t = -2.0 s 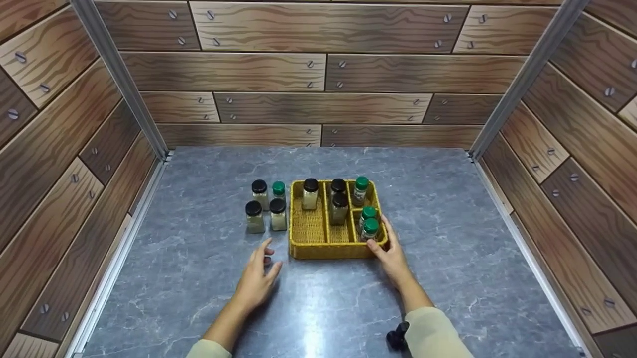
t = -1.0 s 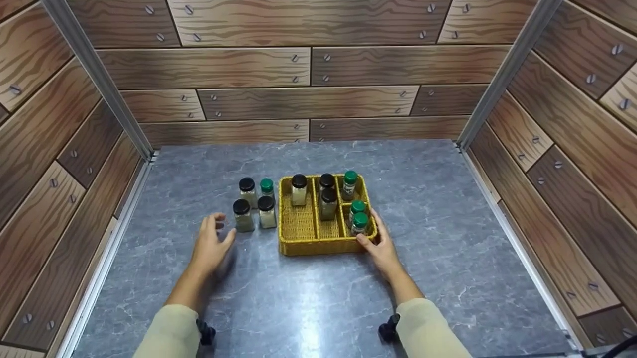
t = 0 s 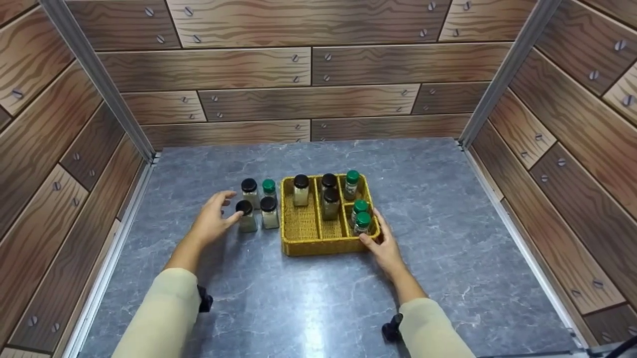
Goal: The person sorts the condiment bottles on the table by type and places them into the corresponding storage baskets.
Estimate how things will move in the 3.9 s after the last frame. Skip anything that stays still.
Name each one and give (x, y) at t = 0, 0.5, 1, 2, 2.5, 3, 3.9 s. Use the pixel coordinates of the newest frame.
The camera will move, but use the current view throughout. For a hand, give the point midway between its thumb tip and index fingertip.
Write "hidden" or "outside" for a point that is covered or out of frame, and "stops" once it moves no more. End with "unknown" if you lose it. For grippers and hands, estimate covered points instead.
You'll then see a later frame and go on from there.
left hand: (251, 207) (260, 208) (261, 210) (260, 214) (258, 214) (257, 215) (267, 216)

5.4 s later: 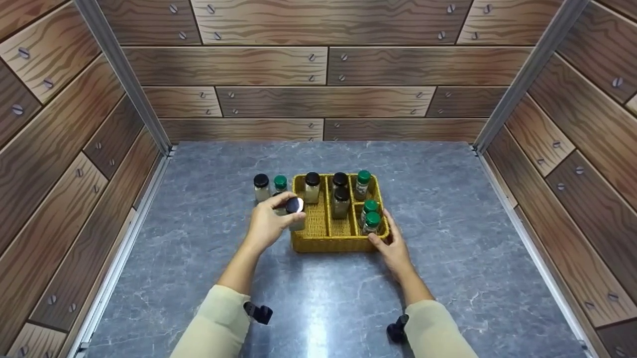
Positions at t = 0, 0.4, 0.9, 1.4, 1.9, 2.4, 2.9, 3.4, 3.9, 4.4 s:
black-capped jar of dark spice: (296, 214) (306, 213) (317, 212) (332, 209) (341, 215) stops
left hand: (313, 209) (322, 210) (334, 208) (347, 206) (355, 212) stops

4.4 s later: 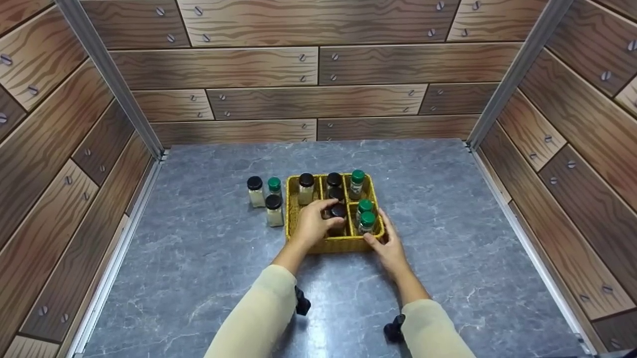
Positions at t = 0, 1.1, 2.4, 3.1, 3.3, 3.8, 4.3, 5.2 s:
left hand: (350, 214) (346, 214) (294, 206) (283, 203) (285, 202) (289, 204) stops

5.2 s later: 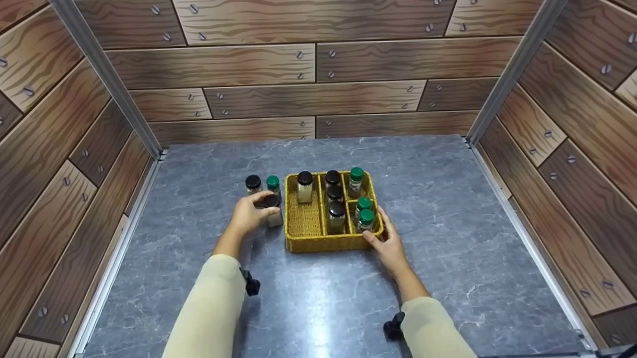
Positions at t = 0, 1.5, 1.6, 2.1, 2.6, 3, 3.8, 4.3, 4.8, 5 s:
black-capped jar of pale spice: (273, 211) (275, 193) (277, 190) (296, 194) (304, 202) stops
left hand: (288, 206) (291, 190) (293, 188) (312, 191) (321, 196) (322, 199) (318, 198) stops

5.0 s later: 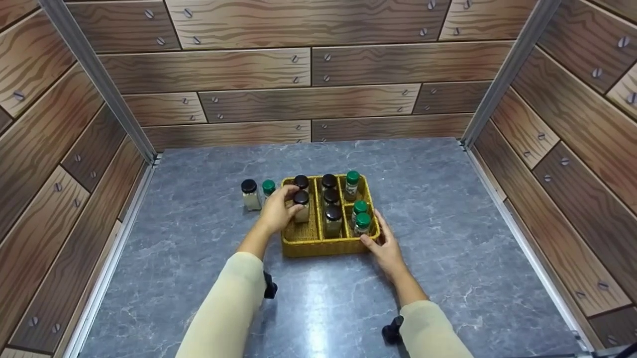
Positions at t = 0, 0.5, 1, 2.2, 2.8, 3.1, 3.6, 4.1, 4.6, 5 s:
left hand: (311, 201) (307, 203) (283, 210) (255, 190) (263, 186) (262, 188) (263, 188) (263, 190) (264, 193) (260, 198)

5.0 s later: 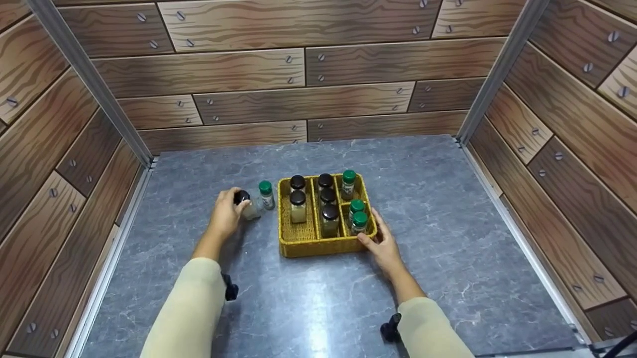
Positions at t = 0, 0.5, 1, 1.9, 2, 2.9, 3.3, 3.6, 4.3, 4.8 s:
black-capped jar of pale spice: (247, 205) (251, 212) (259, 218) (266, 220) (265, 218) (287, 216) (293, 223) (296, 223) stops
left hand: (257, 199) (262, 204) (271, 211) (281, 212) (281, 211) (301, 209) (307, 215) (311, 218) stops

